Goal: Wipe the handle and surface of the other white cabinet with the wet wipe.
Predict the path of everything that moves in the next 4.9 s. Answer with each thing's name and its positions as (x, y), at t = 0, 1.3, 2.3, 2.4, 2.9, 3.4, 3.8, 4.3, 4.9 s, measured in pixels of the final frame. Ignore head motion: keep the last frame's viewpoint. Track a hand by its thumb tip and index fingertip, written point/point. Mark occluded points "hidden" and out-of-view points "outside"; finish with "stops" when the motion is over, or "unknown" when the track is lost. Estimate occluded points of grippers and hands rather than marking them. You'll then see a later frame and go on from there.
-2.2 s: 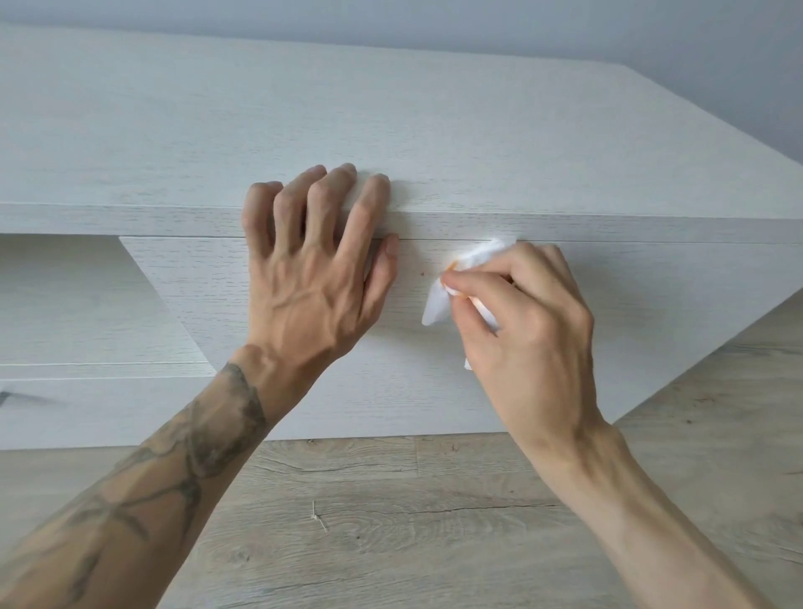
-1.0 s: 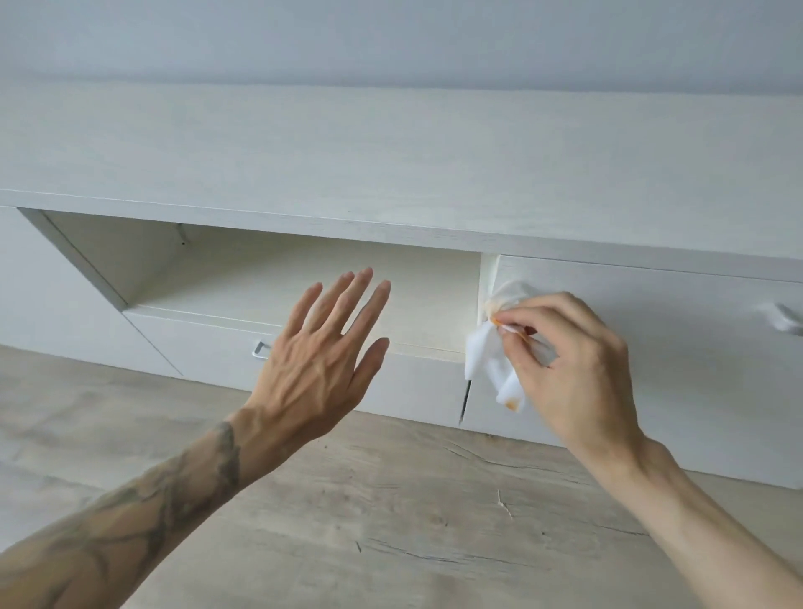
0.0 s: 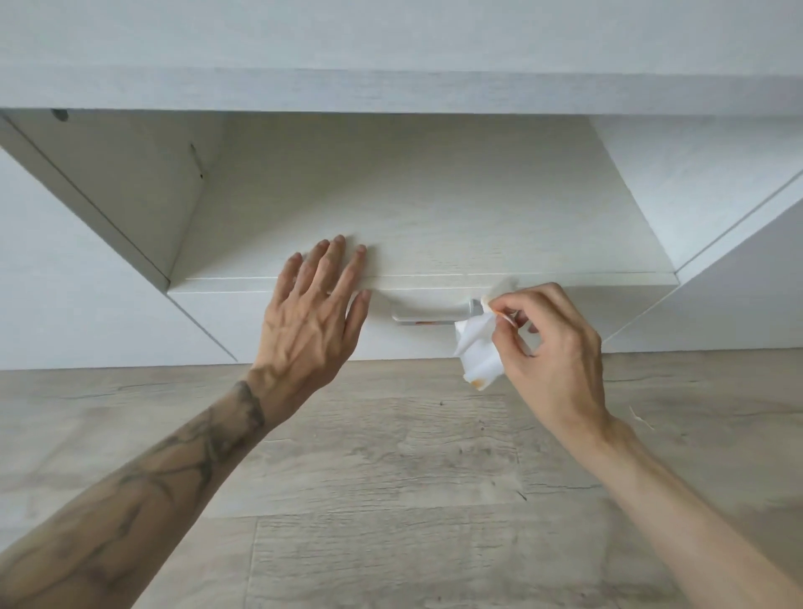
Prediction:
stained white wet wipe: (481, 342) (409, 334) (423, 314) (412, 305) (398, 299) (398, 296) (395, 298) (433, 304) (401, 306)
right hand: (510, 325)/(501, 311) (427, 318)/(428, 311) (429, 320)/(432, 311) (418, 315)/(416, 311) (401, 306)/(398, 313) (399, 307)/(398, 318) (399, 312)/(397, 318) (438, 318)/(436, 318) (408, 318)/(404, 313)

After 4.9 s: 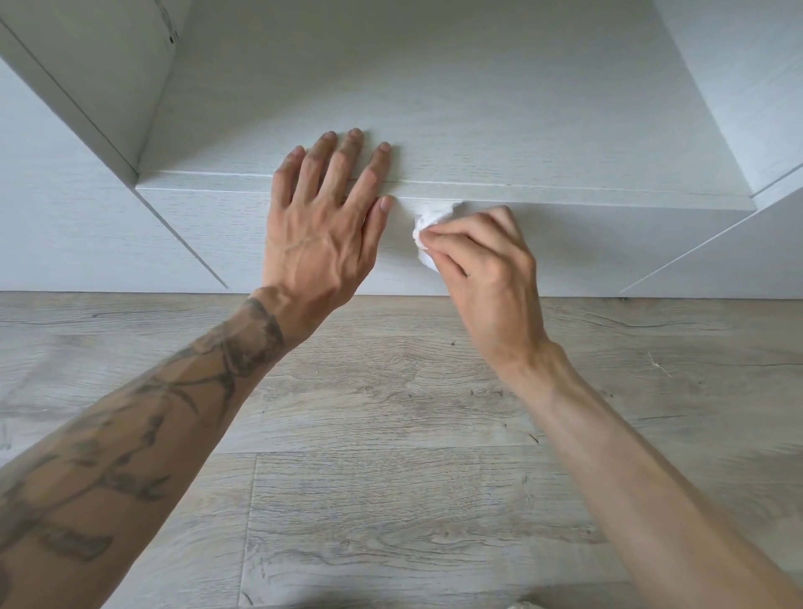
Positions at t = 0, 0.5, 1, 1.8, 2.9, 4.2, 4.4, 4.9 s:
stained white wet wipe: (430, 224) (492, 237) (497, 244) (502, 237) (405, 215) (123, 174) outside outside
left hand: (379, 191)/(367, 140) (379, 191)/(369, 138) (378, 190)/(368, 137) (379, 189)/(368, 138) (379, 190)/(369, 138) outside outside unknown
right hand: (438, 239)/(433, 232) (508, 243)/(505, 231) (522, 250)/(516, 229) (526, 244)/(516, 223) (428, 236)/(417, 230) (117, 124)/(94, 103) outside unknown

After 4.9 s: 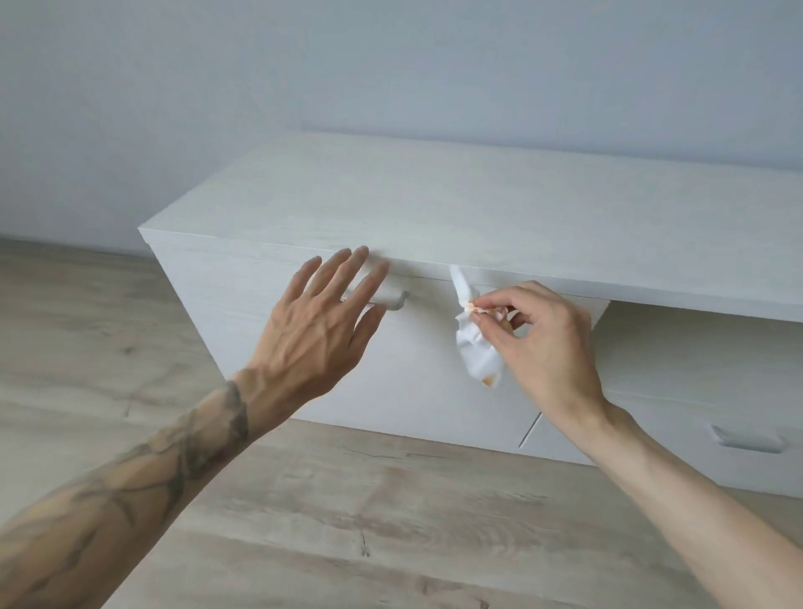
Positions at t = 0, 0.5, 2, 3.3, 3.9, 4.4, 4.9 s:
stained white wet wipe: (474, 337) (387, 311) (341, 305) (333, 290) (333, 294) (316, 281) (329, 280)
left hand: (377, 302)/(378, 260) (327, 253)/(334, 221) (306, 263)/(297, 221) stops
right hand: (481, 319)/(477, 311) (407, 292)/(393, 280) (361, 300)/(349, 294) (337, 293)/(329, 289) (358, 295)/(346, 285) (332, 286)/(327, 286) (340, 291)/(333, 286)

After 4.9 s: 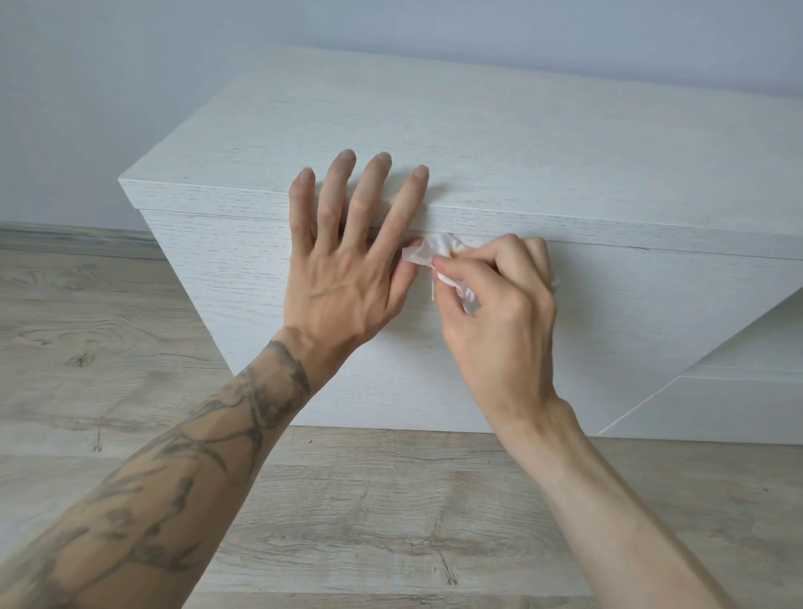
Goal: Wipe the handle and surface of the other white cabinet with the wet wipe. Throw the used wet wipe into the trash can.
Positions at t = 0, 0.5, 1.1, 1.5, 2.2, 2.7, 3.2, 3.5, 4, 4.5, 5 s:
stained white wet wipe: (442, 255) (449, 262) (547, 289) (537, 296) (534, 305) (433, 259) (552, 306) (605, 291) outside hidden hidden
right hand: (459, 270)/(452, 264) (465, 276)/(460, 270) (566, 285)/(559, 260) (563, 299)/(557, 271) (557, 299)/(555, 281) (448, 276)/(433, 259) (577, 298)/(569, 281) (626, 276)/(623, 258) outside unknown

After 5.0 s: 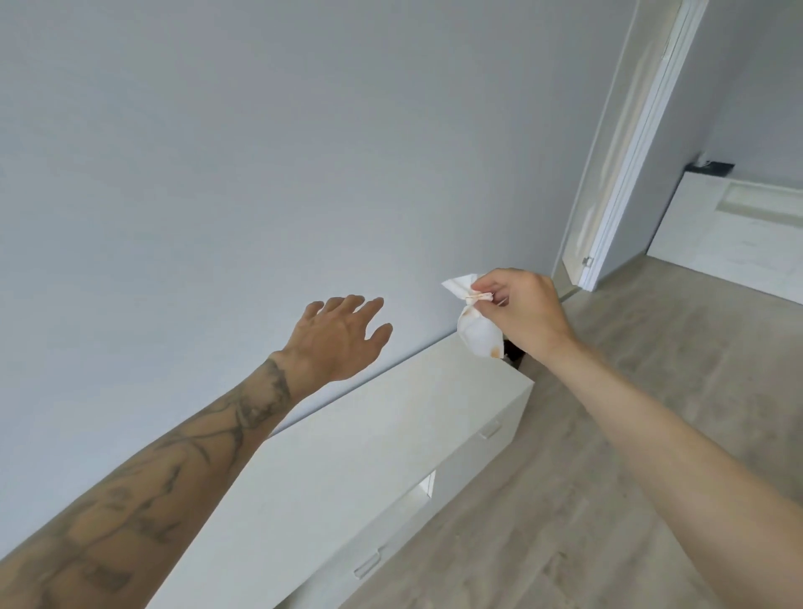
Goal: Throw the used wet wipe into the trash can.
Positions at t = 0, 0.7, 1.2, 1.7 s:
stained white wet wipe: (477, 320) (618, 217) (625, 195) (574, 209)
left hand: (387, 323)/(380, 294) (572, 206)/(561, 196) (586, 197)/(573, 190) (547, 216)/(534, 213)
right hand: (485, 306)/(474, 292) (624, 207)/(618, 200) (628, 187)/(623, 183) (575, 203)/(571, 202)

